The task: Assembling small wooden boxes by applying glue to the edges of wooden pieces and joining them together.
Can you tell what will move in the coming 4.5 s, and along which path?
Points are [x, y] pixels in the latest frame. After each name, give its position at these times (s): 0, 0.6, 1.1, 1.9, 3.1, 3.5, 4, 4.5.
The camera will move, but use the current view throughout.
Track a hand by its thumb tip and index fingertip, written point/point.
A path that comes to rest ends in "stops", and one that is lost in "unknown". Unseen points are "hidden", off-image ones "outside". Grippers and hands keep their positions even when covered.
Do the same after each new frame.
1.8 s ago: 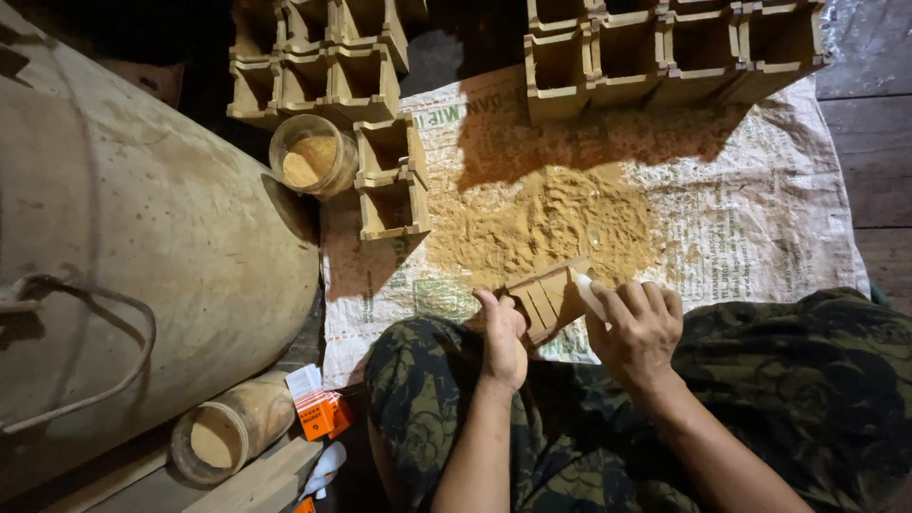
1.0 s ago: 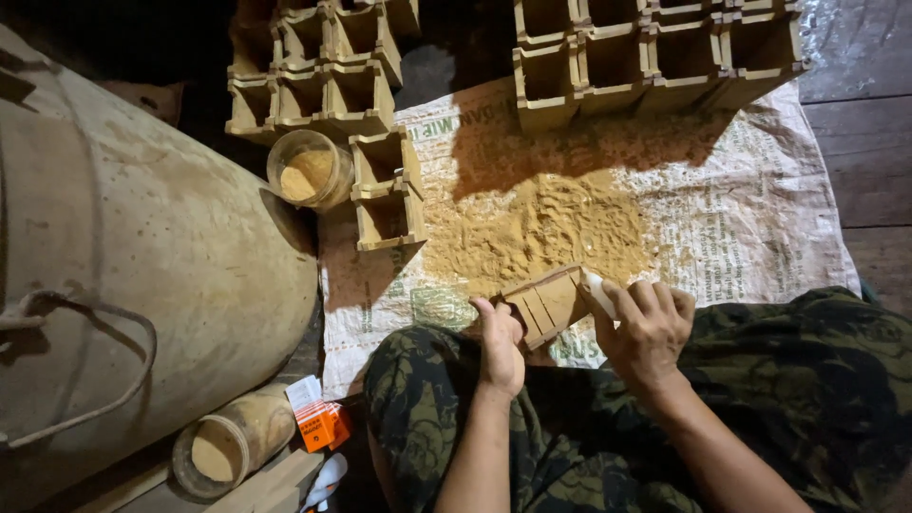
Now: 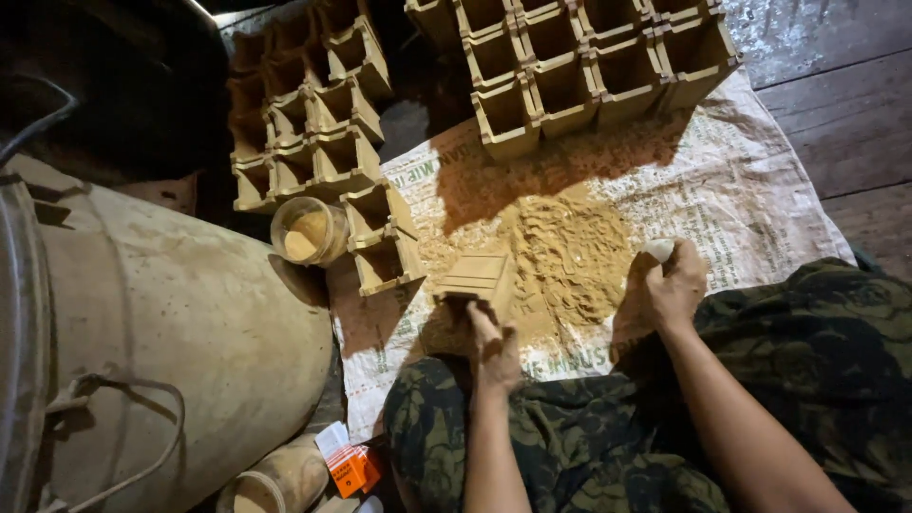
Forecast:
small grooved wooden box: [477, 285] [521, 304] [533, 313] [515, 312] [518, 310] [523, 310] stops
left hand: [513, 320]/[475, 300] [438, 325]/[478, 311] [453, 311]/[475, 309] [503, 330]/[513, 341] [522, 333]/[501, 322] [525, 342]/[506, 333] [526, 346]/[507, 335] [534, 346]/[515, 335]
right hand: [660, 254]/[666, 253] [583, 304]/[586, 283] [562, 329]/[574, 317] [541, 290]/[544, 318] [557, 292]/[557, 281] [555, 288]/[556, 276] [553, 301]/[557, 279] [554, 297]/[560, 282]

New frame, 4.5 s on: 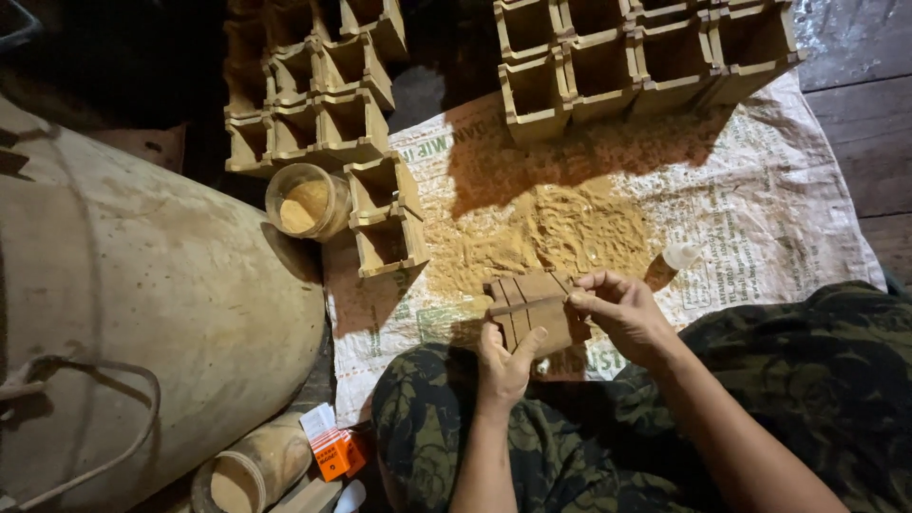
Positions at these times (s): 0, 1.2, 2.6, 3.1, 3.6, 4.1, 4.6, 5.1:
small grooved wooden box: [536, 312] [541, 311] [551, 312] [545, 314] [550, 310] [501, 306] [544, 314] [550, 320]
left hand: [538, 346]/[518, 332] [541, 336]/[522, 326] [563, 344]/[541, 322] [546, 341]/[522, 324] [563, 348]/[538, 327] [506, 342]/[478, 328] [545, 349]/[516, 325] [549, 352]/[534, 329]
right hand: [570, 300]/[577, 285] [578, 298]/[582, 285] [557, 309]/[587, 286] [584, 302]/[579, 279] [558, 313]/[583, 283] [594, 295]/[595, 279] [613, 280]/[615, 284] [566, 316]/[566, 306]

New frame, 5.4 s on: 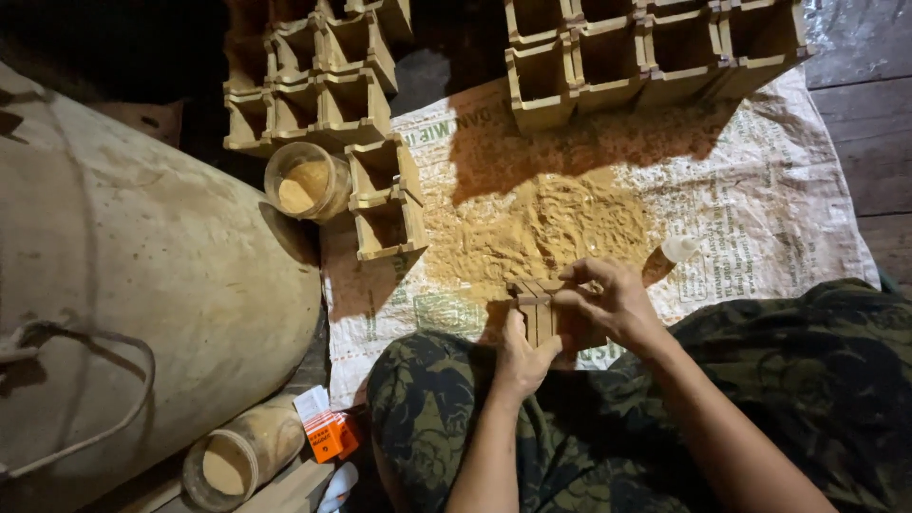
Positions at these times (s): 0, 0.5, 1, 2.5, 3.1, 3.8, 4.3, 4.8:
left hand: [556, 346]/[542, 315] [572, 337]/[541, 308] [571, 338]/[536, 309] [563, 328]/[537, 309] [553, 332]/[541, 297] [543, 340]/[543, 307] [558, 336]/[534, 312] [564, 332]/[540, 312]
right hand: [568, 299]/[564, 282] [592, 268]/[592, 258] [568, 268]/[575, 263] [576, 275]/[577, 267] [533, 302]/[539, 295] [526, 301]/[535, 272] [611, 273]/[613, 274] [573, 313]/[573, 279]

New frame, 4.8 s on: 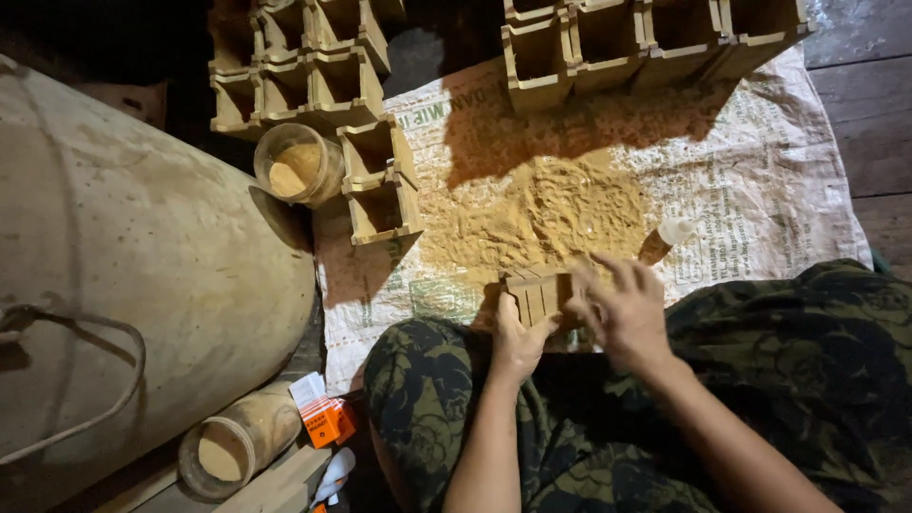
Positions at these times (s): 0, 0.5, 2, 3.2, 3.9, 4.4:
left hand: [561, 318]/[537, 299] [543, 323]/[528, 297] [556, 321]/[533, 296] [550, 327]/[537, 304] [568, 318]/[535, 287] [564, 320]/[538, 294]
right hand: [570, 299]/[571, 265] [553, 316]/[552, 310] [553, 289]/[563, 283] [547, 301]/[558, 260] [596, 260]/[596, 248] [591, 255]/[594, 253]

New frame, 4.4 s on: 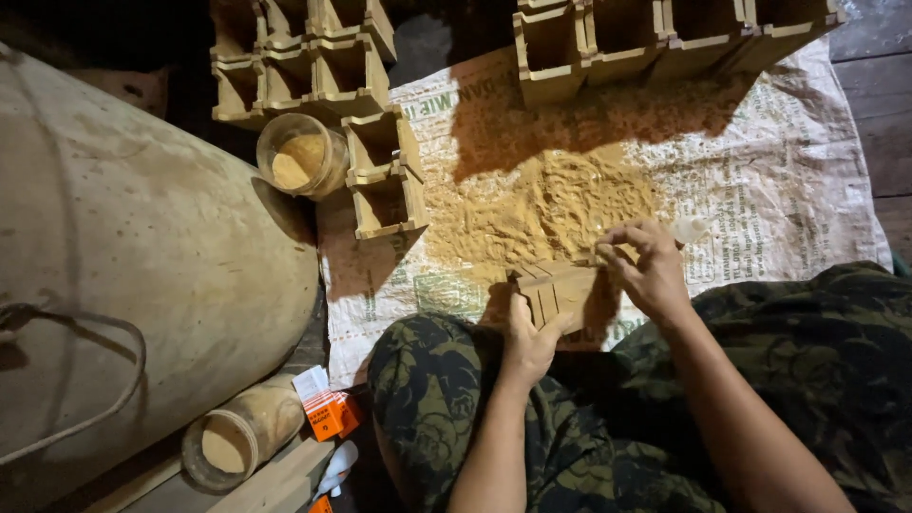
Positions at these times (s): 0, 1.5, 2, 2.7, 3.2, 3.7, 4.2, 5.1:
small white glue bottle: [688, 229] [688, 229] [688, 229] [688, 229] [688, 229] [688, 229] [698, 234] [554, 306]
left hand: [571, 317]/[545, 290] [567, 317]/[538, 281] [546, 327]/[543, 283] [569, 313]/[546, 291] [571, 311]/[541, 276] [570, 306]/[541, 292] [518, 289]/[510, 286] [482, 285]/[537, 267]
right hand: [601, 251]/[603, 249] [595, 247]/[602, 247] [543, 286]/[545, 258] [626, 243]/[627, 242] [610, 267]/[615, 249] [675, 259]/[707, 249] [687, 226]/[689, 222] [563, 309]/[561, 301]

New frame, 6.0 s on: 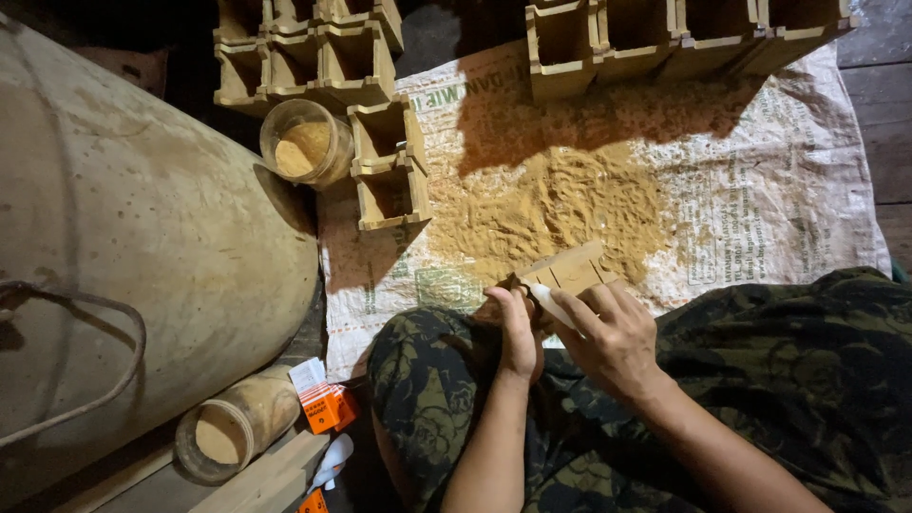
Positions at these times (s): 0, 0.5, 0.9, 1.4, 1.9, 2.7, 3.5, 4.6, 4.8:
small white glue bottle: [556, 305] [552, 305] [553, 306] [558, 304] [573, 302] [587, 294] [600, 285] [632, 273] [670, 248]
left hand: [488, 276]/[533, 263] [486, 280]/[549, 267] [489, 285]/[535, 259] [495, 284]/[535, 260] [498, 285]/[534, 255] [492, 304]/[528, 282] [489, 304]/[521, 282] [490, 303]/[522, 287] [532, 293]/[522, 282]
right hand: [562, 309]/[557, 301] [561, 310]/[554, 301] [559, 311]/[555, 304] [564, 309]/[561, 302] [578, 300]/[575, 302] [597, 297]/[589, 291] [603, 286]/[603, 283] [633, 277]/[634, 272] [651, 259]/[672, 245]

